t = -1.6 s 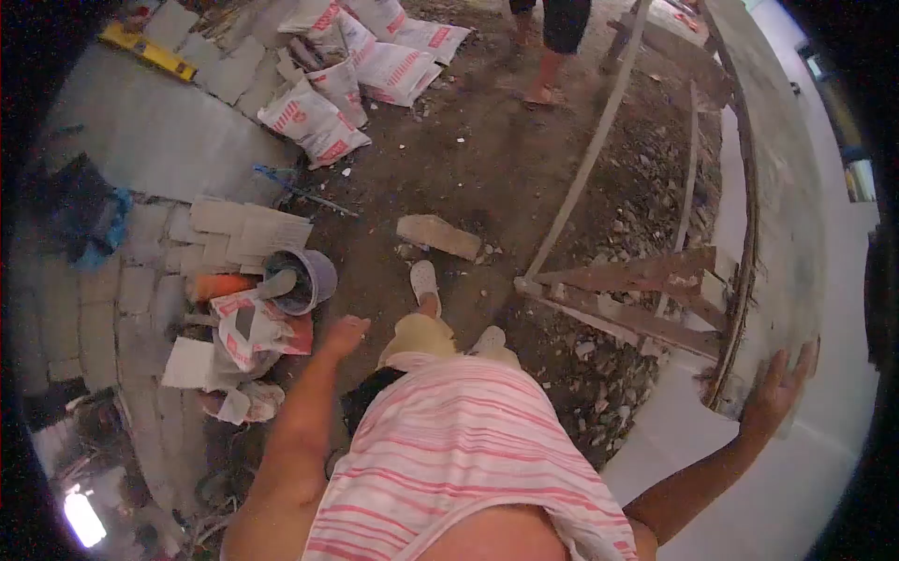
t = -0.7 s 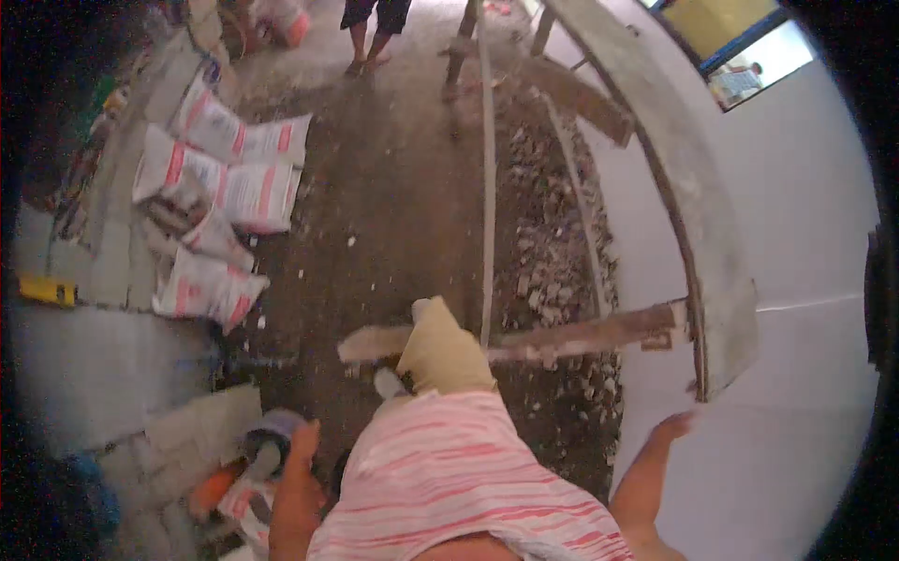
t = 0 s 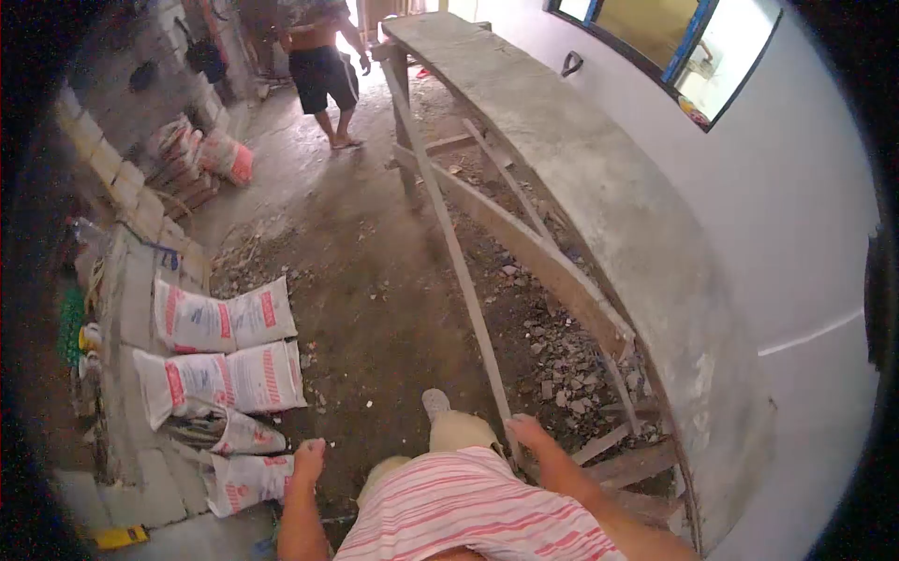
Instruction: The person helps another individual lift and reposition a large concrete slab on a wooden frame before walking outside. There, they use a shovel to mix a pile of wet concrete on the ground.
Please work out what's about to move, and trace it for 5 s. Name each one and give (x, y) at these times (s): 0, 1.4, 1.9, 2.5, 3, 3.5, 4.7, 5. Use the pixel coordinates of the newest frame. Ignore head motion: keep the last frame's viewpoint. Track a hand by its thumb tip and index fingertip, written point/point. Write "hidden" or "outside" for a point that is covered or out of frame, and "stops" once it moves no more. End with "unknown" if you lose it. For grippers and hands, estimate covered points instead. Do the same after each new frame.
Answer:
wooden scaffold frame with grey slab top: (590, 175) (590, 175) (590, 175) (590, 175) (547, 149) (535, 151) (527, 137) (527, 137)
left hand: (321, 441)/(322, 447) outside outside (414, 153)/(440, 141) (415, 121)/(422, 112) (427, 101)/(432, 117) (446, 72)/(462, 85) (447, 73)/(462, 87)
right hand: (510, 420)/(511, 420) (449, 467)/(453, 473) (493, 420)/(496, 433) (568, 325)/(568, 330) (584, 308)/(586, 299) (596, 310)/(599, 284) (583, 285)/(604, 268) (589, 302)/(612, 276)

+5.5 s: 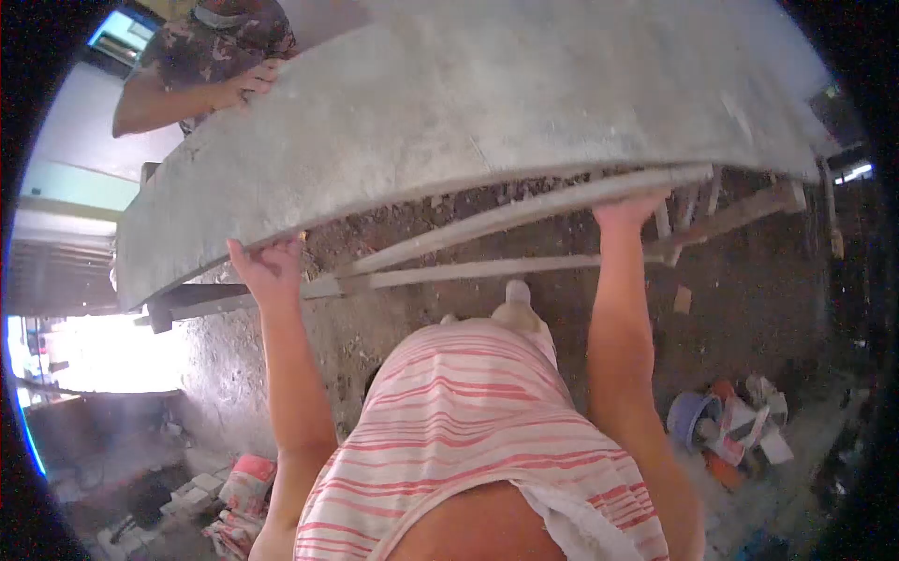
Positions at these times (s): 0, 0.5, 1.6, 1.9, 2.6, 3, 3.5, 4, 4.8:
wooden scaffold frame with grey slab top: (442, 119) (480, 101) (474, 115) (479, 113) (472, 95) (414, 169) (505, 134) (516, 79) (519, 108)
left hand: (229, 241)/(252, 219) (220, 252)/(243, 220) (197, 252)/(212, 223) (196, 248)/(208, 225) (214, 241)/(224, 216) unknown
right hand: (672, 173)/(647, 140) (664, 177)/(637, 159) (675, 177)/(649, 140) (670, 166)/(655, 139) (678, 145)/(660, 117) (646, 251)/(628, 202) (679, 266)/(644, 232) (697, 204)/(653, 174) (700, 229)/(669, 190)

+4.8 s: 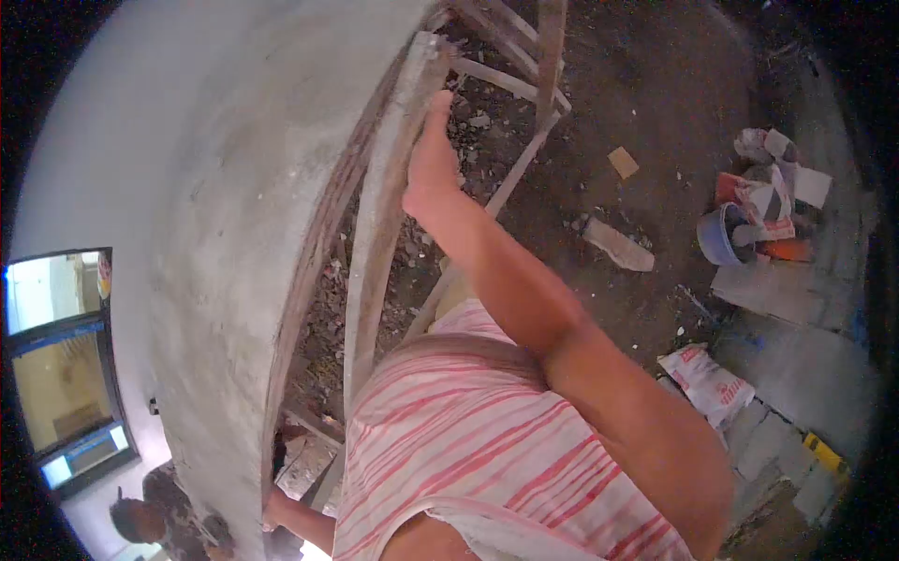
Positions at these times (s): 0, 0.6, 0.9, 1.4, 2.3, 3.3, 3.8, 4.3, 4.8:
wooden scaffold frame with grey slab top: (239, 231) (226, 209) (223, 159) (259, 126) (177, 308) (202, 306) (225, 257) (247, 205) (256, 132)
right hand: (452, 95)/(398, 105) (437, 72)/(382, 86) (449, 34)/(390, 48) (447, 33)/(405, 37) (390, 32)/(380, 35) (406, 37)/(371, 46) (425, 37)/(385, 35) (440, 57)/(402, 52) (411, 55)/(380, 64)

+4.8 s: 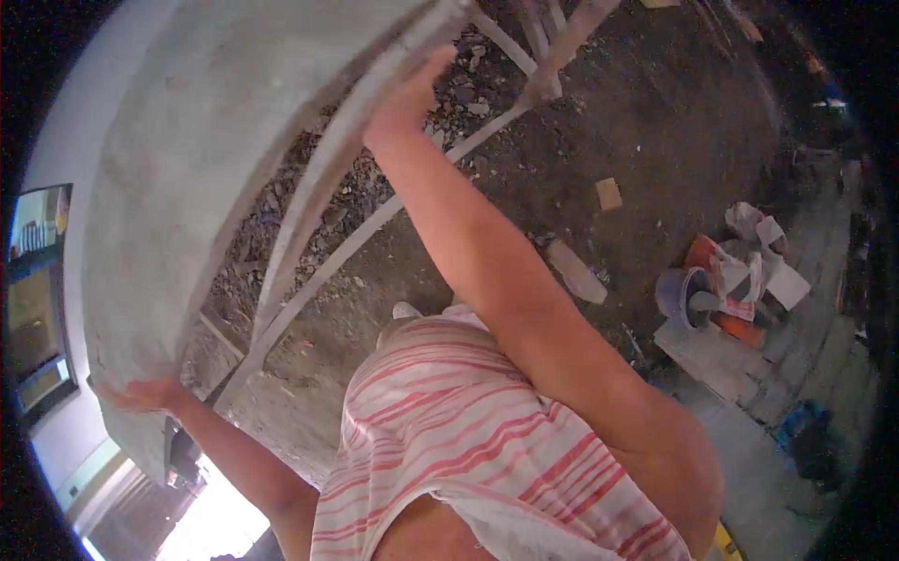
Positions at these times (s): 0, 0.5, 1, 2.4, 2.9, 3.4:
wooden scaffold frame with grey slab top: (190, 140) (98, 151) (86, 143) (124, 120) (109, 106) (152, 92)
left hand: (132, 367)/(102, 374) (62, 333)/(52, 337) (62, 298)/(52, 302) (81, 298)/(67, 301) (58, 261)/(49, 265) (79, 288)/(70, 293)
right hand: (453, 52)/(400, 42) outside/(260, 25) outside/(261, 20) (330, 10)/(294, 10) outside (348, 3)/(325, 10)

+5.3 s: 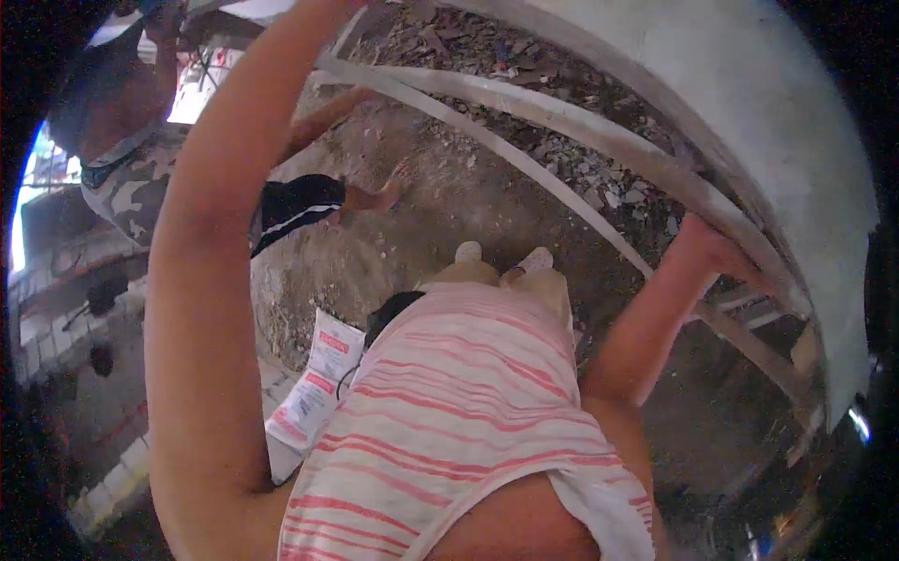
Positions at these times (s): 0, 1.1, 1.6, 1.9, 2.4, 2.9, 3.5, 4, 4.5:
wooden scaffold frame with grey slab top: hidden (617, 49) (621, 51) (661, 27) (791, 130) stops

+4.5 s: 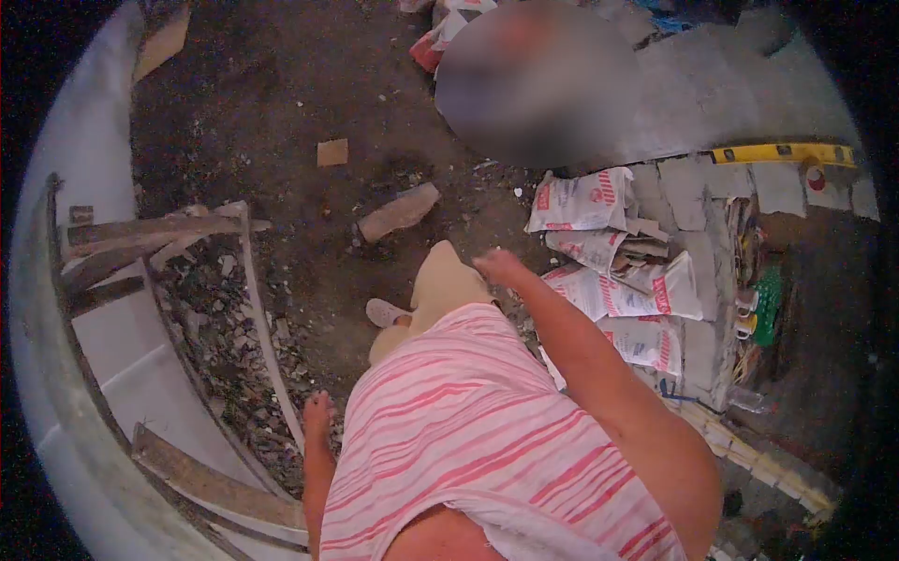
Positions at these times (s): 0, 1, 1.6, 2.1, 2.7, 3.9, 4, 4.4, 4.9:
left hand: (324, 392)/(323, 396) (412, 383)/(405, 389) (523, 330)/(509, 343) (522, 377)/(521, 383) (531, 378)/(526, 380) (522, 403)/(523, 407) (525, 405)/(525, 409) (512, 398)/(518, 396) (513, 398)/(517, 398)
right hand: (477, 273)/(481, 265) (370, 212)/(367, 213) (471, 212)/(471, 201) (510, 183)/(503, 182) (498, 186)/(501, 180) (501, 253)/(494, 248) (494, 244)/(484, 240) (445, 240)/(454, 227) (448, 248)/(459, 230)

